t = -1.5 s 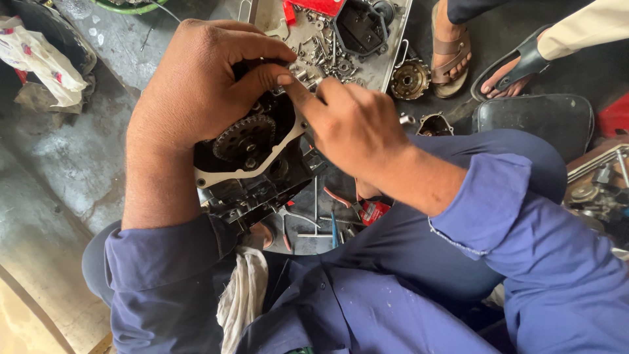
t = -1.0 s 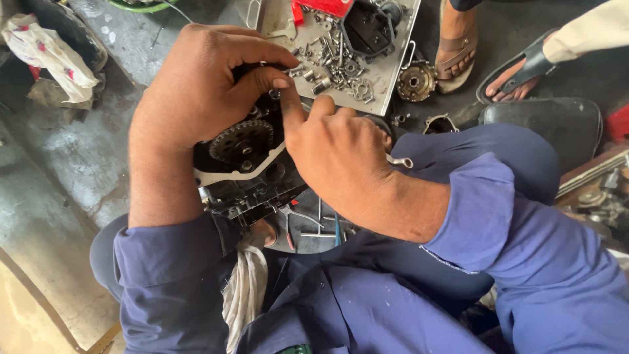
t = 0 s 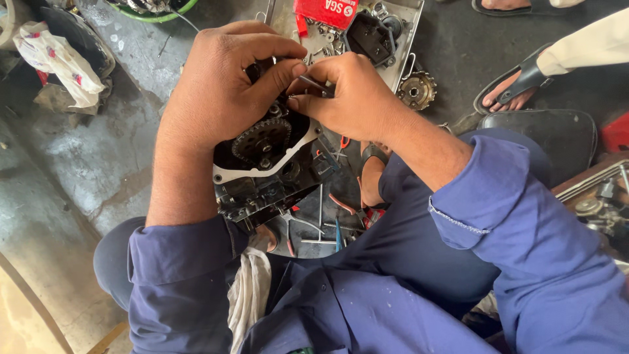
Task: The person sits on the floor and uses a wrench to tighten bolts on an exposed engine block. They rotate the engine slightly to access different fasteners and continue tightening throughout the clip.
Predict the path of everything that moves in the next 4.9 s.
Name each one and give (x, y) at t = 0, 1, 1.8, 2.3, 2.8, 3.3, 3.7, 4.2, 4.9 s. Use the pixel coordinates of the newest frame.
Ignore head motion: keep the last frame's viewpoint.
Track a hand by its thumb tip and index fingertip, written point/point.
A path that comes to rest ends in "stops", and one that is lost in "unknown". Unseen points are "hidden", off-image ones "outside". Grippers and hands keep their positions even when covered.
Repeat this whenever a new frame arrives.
small silver ring wrench: (314, 85) (313, 87) (320, 75) (311, 84) (311, 83) (312, 85) (313, 84) (310, 83) (305, 74)
left hand: (300, 67)/(293, 55) (294, 70)/(295, 56) (290, 64)/(296, 42) (297, 74)/(290, 48) (295, 64)/(285, 42) (294, 66)/(289, 46) (298, 66)/(292, 49) (289, 68)/(284, 47) (285, 66)/(282, 45)
right hand: (293, 105)/(298, 93) (293, 102)/(298, 91) (310, 78)/(304, 66) (307, 87)/(304, 79) (320, 112)/(304, 77) (319, 112)/(307, 78) (323, 115)/(309, 80) (319, 110)/(297, 74) (311, 89)/(291, 74)

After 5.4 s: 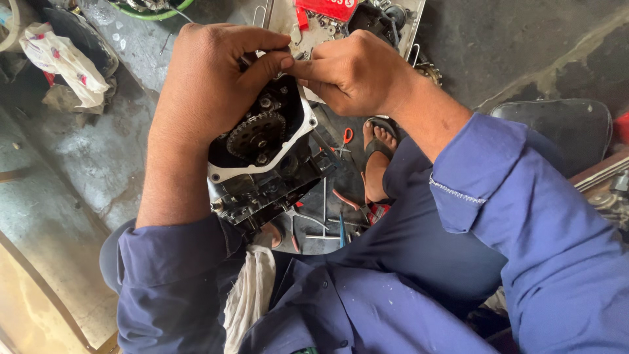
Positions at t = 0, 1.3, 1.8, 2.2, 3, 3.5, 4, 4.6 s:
small silver ring wrench: (299, 59) (295, 62) (298, 60) (298, 60) (292, 68) (287, 70) stops
left hand: (283, 61)/(281, 39) (273, 54)/(281, 44) (282, 60)/(282, 44) (281, 60)/(284, 40) (287, 56)/(291, 37) (285, 55)/(287, 40) (275, 45)/(285, 30) (270, 25)/(278, 24)
right hand: (309, 78)/(284, 69) (299, 82)/(285, 69) (296, 81)/(279, 68) (298, 81)/(283, 69) (308, 71)/(270, 66) (312, 73)/(280, 66) (300, 73)/(267, 61) (320, 90)/(282, 63)

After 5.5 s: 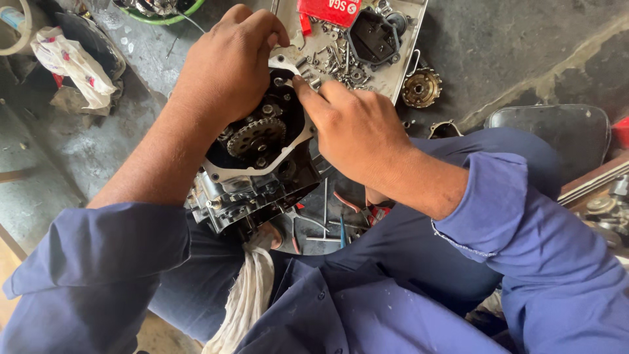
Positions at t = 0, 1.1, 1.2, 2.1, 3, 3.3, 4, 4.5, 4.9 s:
small silver ring wrench: (291, 84) (310, 86) (304, 82) (291, 86) (292, 87) (291, 81) (301, 97) stops
left hand: (272, 39)/(278, 39) (262, 12)/outside (257, 15)/outside outside outside (247, 8)/outside (264, 25)/(268, 18) (267, 21)/(267, 12) (267, 19)/(267, 13)
right hand: (322, 114)/(295, 80) (287, 91)/(285, 75) (282, 100)/(282, 86) (274, 95)/(280, 90) (270, 95)/(278, 86) (294, 82)/(297, 73) (293, 90)/(297, 86) (269, 144)/(302, 90) (279, 166)/(309, 93)

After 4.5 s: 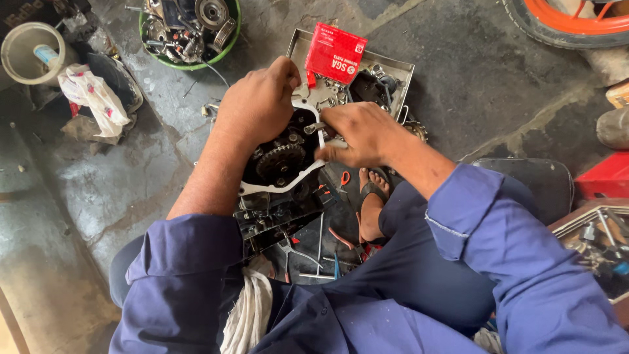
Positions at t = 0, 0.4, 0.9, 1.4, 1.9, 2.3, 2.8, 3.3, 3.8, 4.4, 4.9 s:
small silver ring wrench: (318, 127) (320, 127) (321, 127) (310, 111) (308, 116) (304, 116) (303, 115) (305, 118) (305, 120) (335, 115) hidden
left hand: (302, 72)/(302, 66) (303, 71)/(302, 67) (302, 72)/(303, 66) (305, 63)/(305, 55) (308, 71)/(304, 68) (308, 70)/(303, 64) (312, 67)/(307, 58) (311, 67)/(309, 62) (309, 61)/(308, 58) (243, 83)/(250, 72) (304, 284)/(309, 279)
right hand: (295, 163)/(322, 124) (302, 182)/(327, 126) (288, 144)/(319, 125) (290, 94)/(313, 111) (293, 106)/(316, 117) (288, 107)/(308, 102) (284, 104)/(301, 107) (285, 105)/(313, 121) (287, 106)/(321, 118) (310, 49)/(321, 95) (320, 196)/(323, 191)

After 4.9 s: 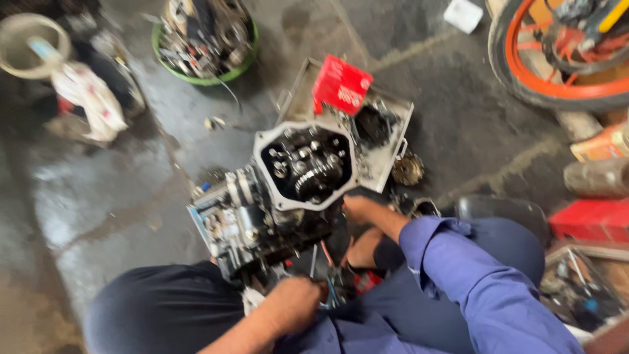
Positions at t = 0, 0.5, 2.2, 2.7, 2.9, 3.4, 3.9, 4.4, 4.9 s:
left hand: (319, 306)/(323, 301) (305, 317)/(306, 313) unknown
right hand: (333, 218)/(335, 213) (365, 214)/(365, 212) (231, 328)/(227, 323) (267, 275)/(270, 271) (267, 283)/(268, 279) (300, 329)/(297, 320) (348, 193)/(331, 167) (337, 293)/(331, 286) (335, 259)/(333, 254)

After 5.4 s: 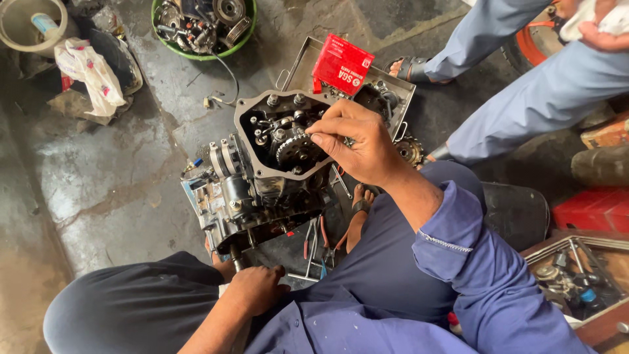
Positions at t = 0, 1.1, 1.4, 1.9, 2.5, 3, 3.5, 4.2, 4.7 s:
right hand: (316, 138)/(311, 131) (324, 153)/(330, 147) (325, 152)/(331, 147) (325, 152)/(330, 144) (330, 151)/(328, 145) (331, 146)/(327, 138) (331, 162)/(329, 159) (328, 174)/(316, 165) (323, 171)/(323, 172)

